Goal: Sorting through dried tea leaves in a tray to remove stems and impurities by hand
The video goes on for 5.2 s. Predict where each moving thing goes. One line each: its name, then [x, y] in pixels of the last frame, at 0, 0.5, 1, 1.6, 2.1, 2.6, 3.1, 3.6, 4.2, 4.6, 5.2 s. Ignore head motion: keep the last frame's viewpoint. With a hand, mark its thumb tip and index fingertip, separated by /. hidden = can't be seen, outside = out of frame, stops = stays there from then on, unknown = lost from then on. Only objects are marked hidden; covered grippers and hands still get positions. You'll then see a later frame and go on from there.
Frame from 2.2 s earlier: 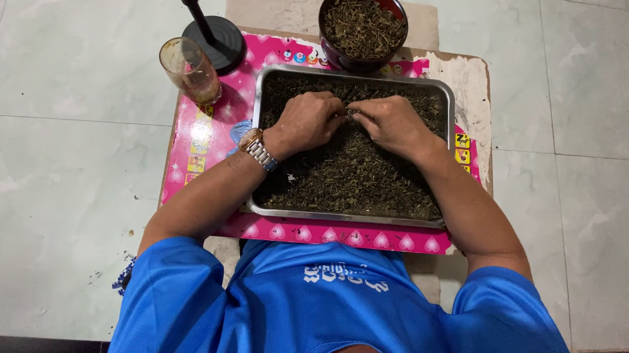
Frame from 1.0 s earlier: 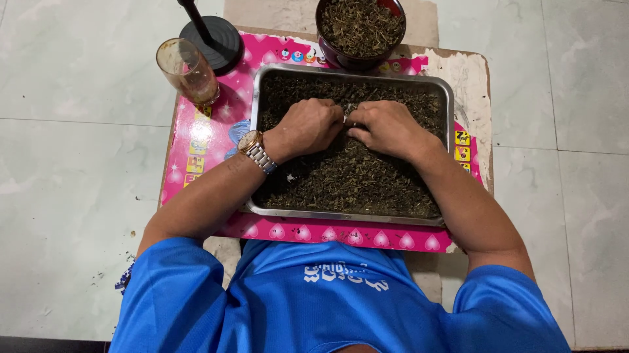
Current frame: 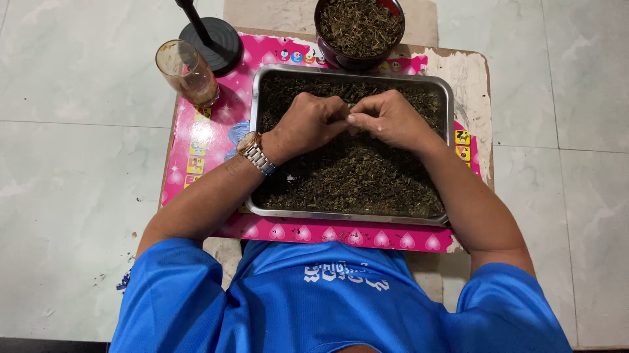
loose dried tea leaves: [351, 165] [351, 165] [351, 165] [351, 165] [351, 165] [351, 165] [346, 160] [325, 192] [325, 192] [351, 152] [346, 152]
left hand: [346, 124]/[345, 117] [346, 116]/[348, 110] [346, 108]/[345, 105] [335, 103]/[335, 100] [324, 119]/[319, 116] [330, 103]/[331, 101] [334, 115]/[332, 114] [350, 105]/[348, 113] [322, 140]/[311, 130] [317, 123]/[305, 100] [321, 114]/[320, 112]
right hand: [349, 118]/[348, 121] [353, 111]/[353, 114] [356, 107]/[354, 103] [382, 39]/[375, 20] [371, 106]/[377, 106] [368, 108]/[372, 106] [361, 156]/[368, 124] [257, 139]/[246, 93] [328, 185]/[320, 160] [386, 123]/[381, 110] [356, 118]/[357, 117]

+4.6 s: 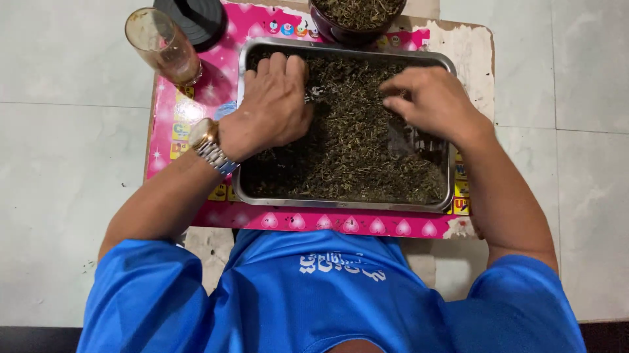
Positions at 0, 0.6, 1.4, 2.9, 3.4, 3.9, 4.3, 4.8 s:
left hand: [311, 104]/[297, 79] [315, 94]/[313, 92] [311, 96]/[305, 97] [303, 96]/[310, 95] stops
right hand: [385, 104]/[379, 90] [353, 99]/[353, 97] [370, 64]/[373, 66] [355, 88]/[349, 75] [355, 91]/[355, 80] [366, 83]/[364, 81] [362, 84]/[360, 79] [361, 79]/[359, 73]

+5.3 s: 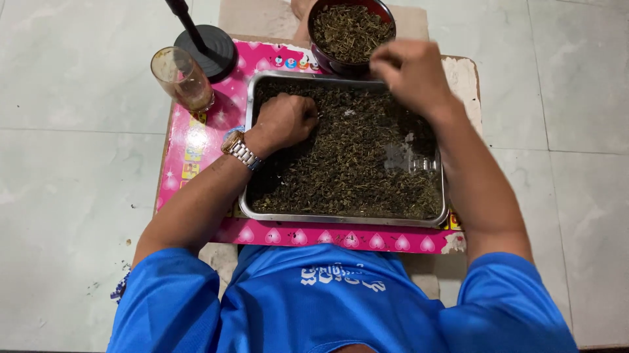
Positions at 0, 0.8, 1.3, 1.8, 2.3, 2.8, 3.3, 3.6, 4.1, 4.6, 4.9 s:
left hand: [311, 121]/[309, 119] [309, 121]/[309, 120] [312, 121]/[313, 116] [322, 189]/[332, 133] [293, 130]/[304, 108] [313, 126]/[320, 121] [335, 126]/[333, 123] [336, 116]/[332, 114] [338, 61]/[332, 70] [330, 25]/[337, 45] [321, 122]/[328, 115]
right hand: [372, 66]/[370, 61] [381, 119]/[392, 130] [367, 123]/[357, 112] [370, 196]/[367, 135] [378, 118]/[368, 91] [357, 121]/[354, 111] [362, 126]/[362, 120] [356, 128]/[357, 121] [353, 131]/[358, 122] [364, 122]/[363, 114] [380, 117]/[376, 108]

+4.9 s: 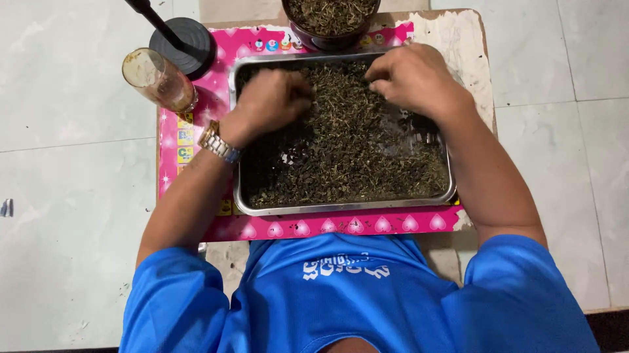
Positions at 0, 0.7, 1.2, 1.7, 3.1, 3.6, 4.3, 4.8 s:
left hand: [308, 104]/[314, 95] [303, 115]/[307, 104] [303, 116]/[306, 105] [297, 118]/[303, 109] [299, 118]/[303, 109] [300, 120]/[303, 110] [303, 117]/[306, 106] [295, 121]/[302, 109]
right hand: [370, 90]/[365, 80] [358, 102]/[360, 102] [338, 112]/[339, 106] [341, 97]/[338, 86] [376, 68]/[364, 56] [393, 150]/[390, 147] [373, 170]/[359, 143] [356, 134]/[349, 84]

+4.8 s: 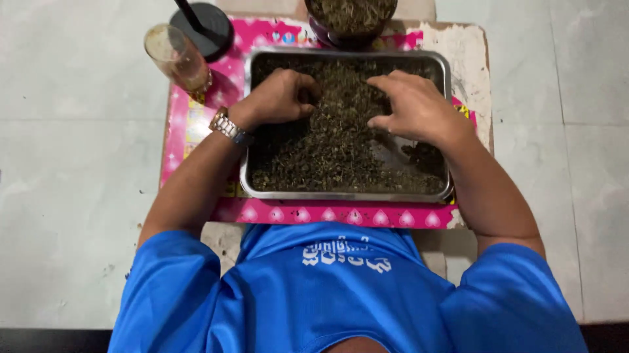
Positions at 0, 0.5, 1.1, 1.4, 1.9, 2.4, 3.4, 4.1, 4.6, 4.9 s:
left hand: [311, 108]/[318, 97] [308, 108]/[329, 87] [312, 119]/[317, 109] [321, 80]/[324, 71] [311, 82]/[320, 79] [352, 71]/[342, 67] [326, 67]/[325, 67] [307, 121]/[313, 112] [309, 126]/[313, 117] [307, 114]/[321, 109]
right hand: [370, 124]/[367, 76] [366, 100]/[354, 72] [370, 136]/[364, 118] [347, 80]/[344, 68] [363, 79]/[367, 77] [364, 83]/[364, 71] [364, 78]/[364, 72] [362, 85]/[363, 80] [360, 90]/[362, 86] [361, 78]/[359, 73]

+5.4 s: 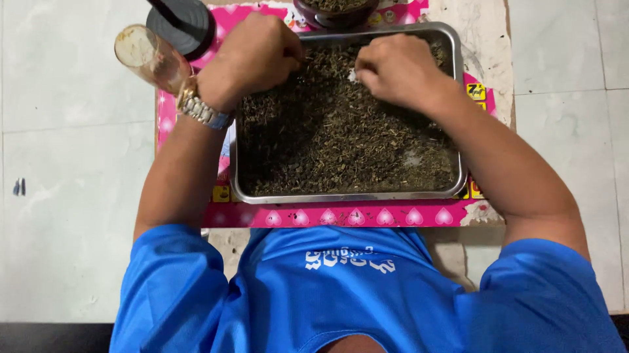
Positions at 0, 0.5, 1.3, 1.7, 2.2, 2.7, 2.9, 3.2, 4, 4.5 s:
loose dried tea leaves: [346, 122] [347, 128] [346, 125] [346, 125] [346, 125] [346, 125] [346, 125] [346, 125] [340, 108] [337, 114]
left hand: [290, 62]/[300, 61] [311, 99]/[320, 90] [277, 72]/[262, 68] [271, 76]/[278, 73] [308, 100]/[314, 99] [313, 109]/[316, 109] [304, 98]/[311, 99] [309, 34]/[312, 45] [328, 97]/[331, 69] [315, 176]/[317, 147]
right hand: [361, 73]/[360, 72] [349, 91]/[343, 85] [357, 94]/[350, 78] [357, 97]/[352, 79] [358, 93]/[359, 91] [357, 95]/[357, 91] [356, 95]/[357, 92] [357, 90]/[356, 88] [345, 90]/[330, 51] [351, 144]/[338, 129]

